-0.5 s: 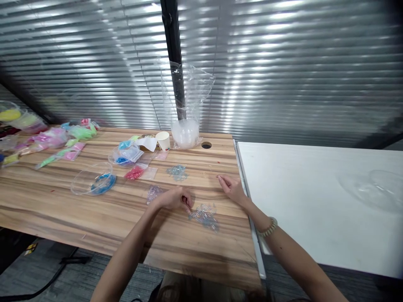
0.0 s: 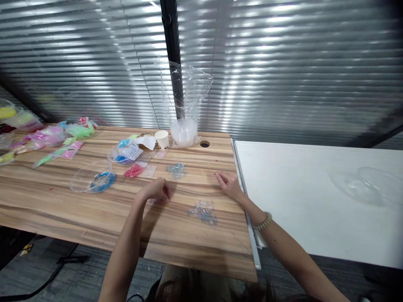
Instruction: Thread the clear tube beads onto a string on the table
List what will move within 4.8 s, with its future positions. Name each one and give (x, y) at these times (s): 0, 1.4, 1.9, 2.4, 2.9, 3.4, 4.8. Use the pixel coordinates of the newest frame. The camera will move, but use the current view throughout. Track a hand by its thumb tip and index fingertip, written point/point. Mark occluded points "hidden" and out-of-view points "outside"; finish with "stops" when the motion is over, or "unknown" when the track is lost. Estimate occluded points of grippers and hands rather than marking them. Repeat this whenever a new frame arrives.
left hand: (170, 200)/(170, 200) (193, 205)/(195, 205) (189, 199)/(192, 201) (192, 199)/(193, 199) (192, 197)/(193, 198) (194, 199)/(196, 199) (195, 198)/(195, 193)
right hand: (218, 176)/(213, 175) (205, 201)/(201, 202) (203, 203)/(197, 200) (201, 206)/(194, 202) (201, 198)/(194, 194) (207, 184)/(201, 175) (202, 200)/(197, 200)

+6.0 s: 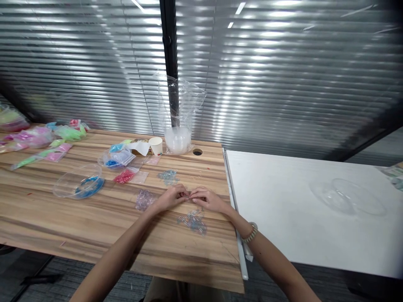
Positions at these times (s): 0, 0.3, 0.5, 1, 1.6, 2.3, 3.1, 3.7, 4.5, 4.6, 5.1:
left hand: (190, 198)/(190, 199) (186, 195)/(188, 197) (184, 193)/(186, 195) (178, 185)/(181, 188) (178, 186)/(181, 187) (178, 186)/(182, 187) (180, 186)/(182, 187) (188, 196)/(185, 198) (194, 211)/(185, 213) (193, 212)/(185, 214) (200, 224)/(203, 214)
right hand: (193, 201)/(188, 201) (193, 201)/(188, 201) (193, 201)/(189, 201) (193, 201)/(189, 202) (193, 201)/(190, 202) (193, 200)/(189, 202) (193, 201)/(190, 202) (193, 201)/(189, 201) (195, 197)/(191, 199) (195, 197)/(191, 199) (198, 192)/(194, 194)

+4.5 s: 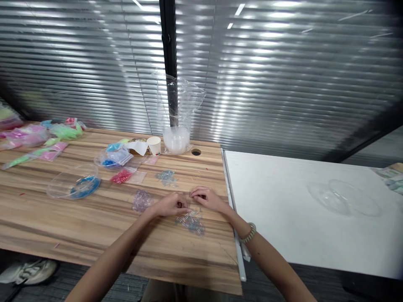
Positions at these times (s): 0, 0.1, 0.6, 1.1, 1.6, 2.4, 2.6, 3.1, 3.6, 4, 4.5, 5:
left hand: (192, 212)/(183, 214) (191, 213)/(183, 215) (198, 225)/(201, 215) (203, 236)/(217, 231) (203, 230)/(214, 221) (203, 221)/(212, 213) (202, 221)/(211, 213) (199, 215)/(208, 203) unknown
right hand: (194, 198)/(190, 200) (194, 198)/(190, 200) (197, 192)/(192, 195) (202, 186)/(198, 188) stops

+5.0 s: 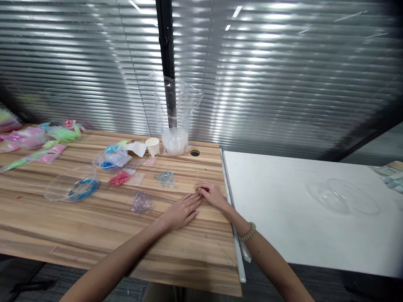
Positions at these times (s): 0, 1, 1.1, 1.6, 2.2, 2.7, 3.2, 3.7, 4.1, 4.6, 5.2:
right hand: (200, 188)/(195, 190) (200, 188)/(194, 190) (200, 188)/(194, 191) (199, 188)/(194, 190) (199, 188)/(195, 190) (199, 188)/(194, 190) (199, 188)/(194, 190) (201, 186)/(196, 188) (207, 182)/(203, 182) (208, 182)/(203, 180) (211, 182)/(204, 181)

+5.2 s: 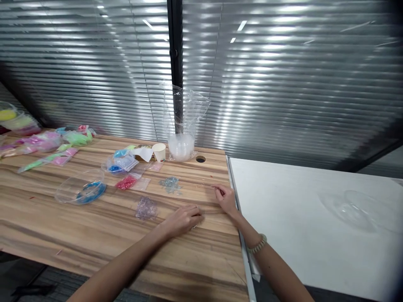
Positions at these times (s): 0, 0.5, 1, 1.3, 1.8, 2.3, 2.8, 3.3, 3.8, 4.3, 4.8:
left hand: (201, 221)/(203, 222) (202, 221)/(206, 220) (201, 220)/(208, 219) (198, 217)/(202, 217) (199, 215)/(202, 214) (191, 204)/(194, 206) (193, 203)/(193, 206) (191, 203)/(195, 205) (191, 205)/(195, 206) (196, 211)/(198, 211) (197, 210)/(198, 211)
right hand: (217, 190)/(210, 189) (210, 195)/(204, 197) (205, 200)/(203, 205) (212, 194)/(208, 197) (220, 191)/(214, 192) (218, 193)/(211, 194) (223, 190)/(216, 192) (226, 189)/(219, 189) stops

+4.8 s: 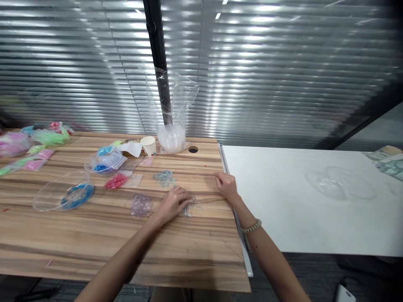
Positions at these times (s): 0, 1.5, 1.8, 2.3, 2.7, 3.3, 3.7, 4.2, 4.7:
left hand: (193, 201)/(194, 201) (187, 204)/(190, 203) (188, 199)/(188, 200) (191, 201)/(190, 203) (190, 200)/(190, 203) (191, 201)/(194, 204) (183, 196)/(194, 196) (187, 195)/(192, 194) (184, 194)/(188, 189)
right hand: (219, 176)/(213, 177) (224, 176)/(217, 175) (225, 175)/(217, 174) (227, 173)/(220, 173) (227, 172)/(219, 172) (219, 174)/(214, 177) stops

